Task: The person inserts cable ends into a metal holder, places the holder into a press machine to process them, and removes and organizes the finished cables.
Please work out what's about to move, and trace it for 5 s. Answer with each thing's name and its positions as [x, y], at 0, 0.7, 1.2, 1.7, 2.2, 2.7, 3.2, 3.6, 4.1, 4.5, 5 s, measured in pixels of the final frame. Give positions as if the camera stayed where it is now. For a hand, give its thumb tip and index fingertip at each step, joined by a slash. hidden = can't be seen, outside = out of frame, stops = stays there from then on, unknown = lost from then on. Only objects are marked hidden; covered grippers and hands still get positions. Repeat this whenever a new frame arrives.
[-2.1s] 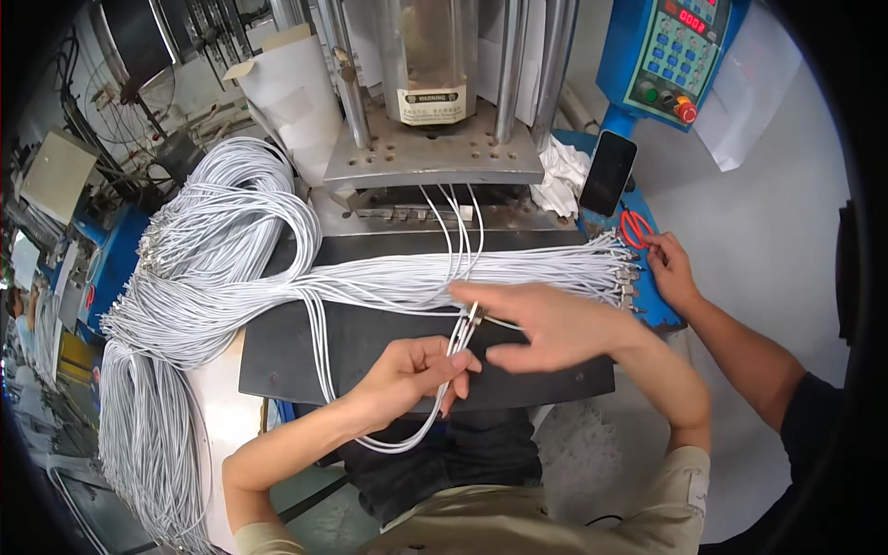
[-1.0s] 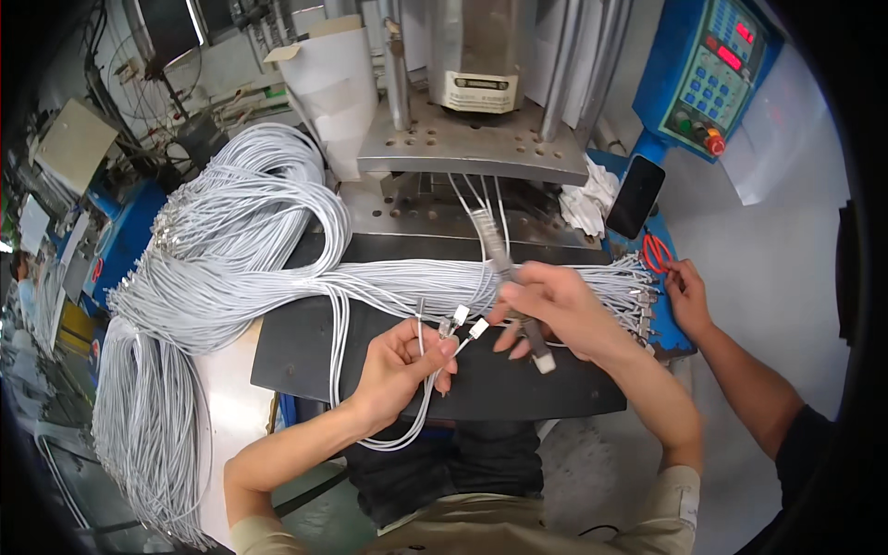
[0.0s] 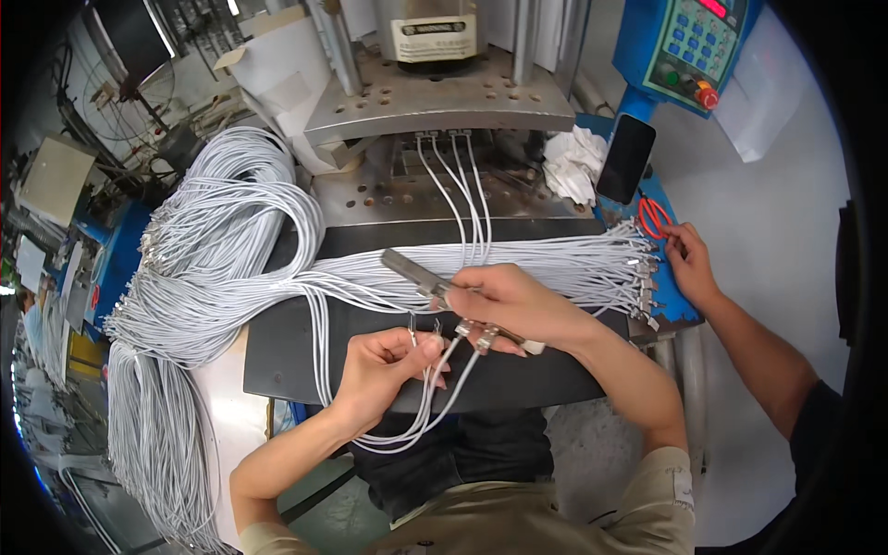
metal cable holder bar: [455, 297] [452, 311] [479, 338] [545, 253] [541, 263] [585, 264] [585, 264] [585, 264] [585, 264] [572, 244] hidden
metal cable holder bar: [447, 135] [447, 135] [447, 135] hidden hidden hidden hidden [423, 206] [432, 201] stops
bunch of four white cables: [388, 444] [393, 456] [421, 456] [437, 417] [442, 416] [450, 416] [450, 416] [450, 416] [450, 416] [442, 401] [455, 305]
bunch of four white cables: [477, 247] [477, 247] [477, 247] [477, 247] [477, 247] [477, 247] [465, 287] [409, 364] [270, 196] hidden hidden
left hand: [439, 351]/[441, 350] [431, 343]/[456, 363] [451, 363]/[469, 381] outside outside [457, 322]/[439, 312] [480, 218]/[489, 232] [412, 314]/[417, 335] [206, 209]/[213, 238] [546, 312]/[528, 299] [515, 231]/[490, 225]
right hand: [444, 308]/[450, 318] [447, 345]/[449, 313] [485, 357]/[472, 322] [551, 239]/[565, 232] [547, 241]/[562, 240] [565, 195]/[572, 179] [507, 101]/[505, 95] [451, 183]/[488, 195] [514, 215]/[538, 202] [584, 261]/[599, 262] [509, 113]/[506, 100]

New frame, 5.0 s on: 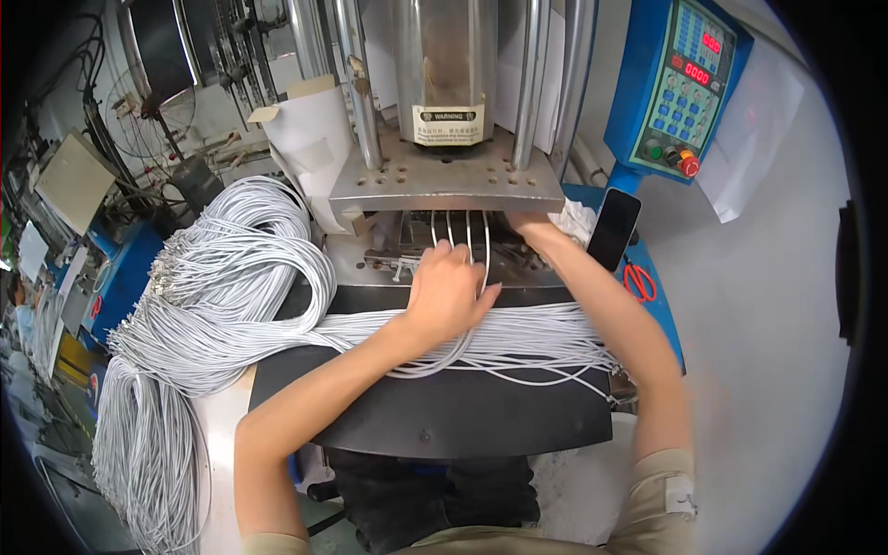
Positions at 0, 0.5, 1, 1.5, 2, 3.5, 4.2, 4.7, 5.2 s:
bunch of four white cables: [444, 361] [444, 349] [482, 333] [521, 315] [521, 315] [521, 315] [368, 356] [317, 259] [317, 259]
white plastic molding scrap: [404, 266] [404, 266] [404, 266] [404, 266] [404, 266] [404, 266] [404, 266] [487, 398] hidden
left hand: [498, 297]/[476, 292] [469, 251]/[440, 217] [524, 370]/[490, 302] [376, 495]/[379, 497] [364, 467]/[385, 494] [470, 533]/[465, 527] [430, 427]/[421, 359] [362, 331]/[354, 318] [363, 331]/[349, 323]
right hand: [498, 186]/[496, 173] [475, 233]/[467, 204] [527, 241]/[523, 238] [190, 491]/[137, 357] [565, 498]/[563, 461] [546, 474]/[524, 422] [449, 319]/[437, 300] [519, 369]/[518, 359] [390, 340]/[388, 317]

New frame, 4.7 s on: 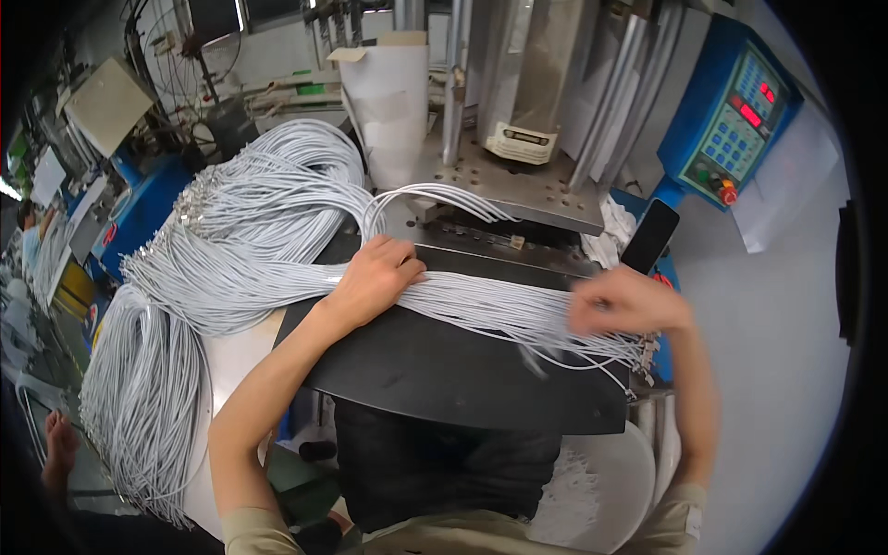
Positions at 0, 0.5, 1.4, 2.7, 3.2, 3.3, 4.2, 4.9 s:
metal cable holder bar: [475, 233] [475, 233] [475, 233] [475, 233] [475, 233] [476, 238] [491, 297] [487, 312]
bunch of four white cables: hidden [433, 277] [454, 274] [488, 401] [407, 437] [406, 440] [392, 443] [399, 440]
left hand: [422, 282]/[417, 268] [423, 282]/[412, 272] [424, 280]/[418, 266] [540, 397]/[538, 391] [470, 339]/[474, 348] [466, 334]/[471, 342] [477, 346]/[478, 355] [477, 347]/[480, 352]
right hand: [574, 325]/[572, 318] [448, 294]/[448, 272] [595, 299]/[602, 286] [585, 309]/[578, 290] [542, 264]/[535, 248] [528, 256]/[524, 243] [487, 301]/[490, 314] [489, 313]/[486, 329]

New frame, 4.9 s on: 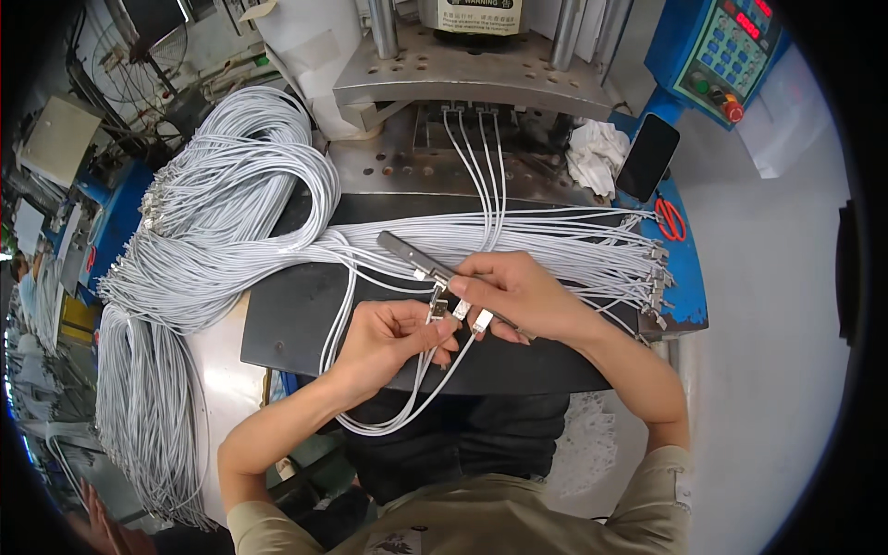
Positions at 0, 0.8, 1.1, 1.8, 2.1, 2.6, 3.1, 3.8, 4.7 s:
metal cable holder bar: [451, 282] [460, 290] [465, 293] [478, 290] [586, 252] [561, 234] [561, 234] [561, 234] hidden
bunch of four white cables: [494, 233] [494, 233] [494, 233] [494, 233] [494, 233] [456, 282] [451, 306] [255, 167] hidden
bunch of four white cables: [377, 429] [380, 440] [384, 442] [398, 434] [472, 418] [473, 396] [473, 396] [473, 396] [487, 306]
left hand: [447, 324]/[454, 328] [431, 310]/[445, 323] [420, 301]/[447, 322] [443, 323]/[459, 334] [425, 282]/[425, 261] [480, 192]/[489, 209] [467, 185]/[475, 207] [218, 175]/[236, 213] [525, 206]/[504, 197]
right hand: [458, 280]/[458, 299] [452, 328]/[470, 300] [453, 318]/[476, 299] [480, 321]/[483, 295] [576, 270]/[583, 258] [543, 146]/[546, 130] [524, 101]/[516, 111] [548, 207]/[566, 184] [536, 105]/[535, 94]

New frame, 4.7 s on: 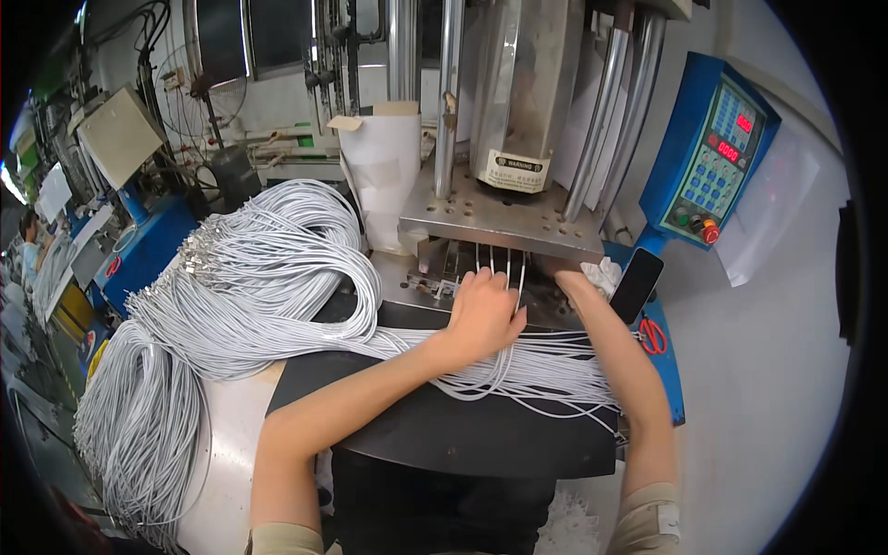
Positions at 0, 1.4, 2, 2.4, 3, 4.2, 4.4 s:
bunch of four white cables: [479, 388] [392, 253] stops
left hand: [512, 314]/[497, 307] [394, 517]/[386, 504] [363, 459]/[376, 494] [363, 460]/[376, 496] outside/[526, 549] [415, 338]/[401, 326] [419, 331]/[405, 320]
right hand: [525, 232]/[525, 223] [533, 498]/[517, 451] unknown

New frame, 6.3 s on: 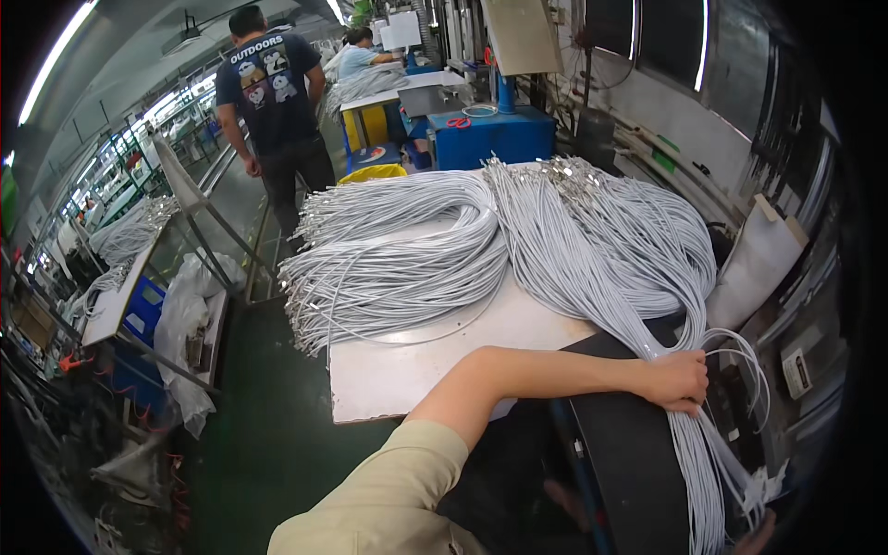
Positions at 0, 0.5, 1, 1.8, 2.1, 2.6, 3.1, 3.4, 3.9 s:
bunch of four white cables: [712, 437] [726, 426] [738, 412] [723, 431] [724, 438] [723, 432] [669, 526] [613, 518] [593, 498]
left hand: [691, 419]/[690, 403] [697, 410]/[696, 395] [695, 405]/[694, 387] [694, 410]/[695, 397] [691, 415]/[692, 402] [695, 410]/[698, 397] [670, 533]/[667, 527] [665, 536]/[656, 543] [680, 506]/[673, 513]

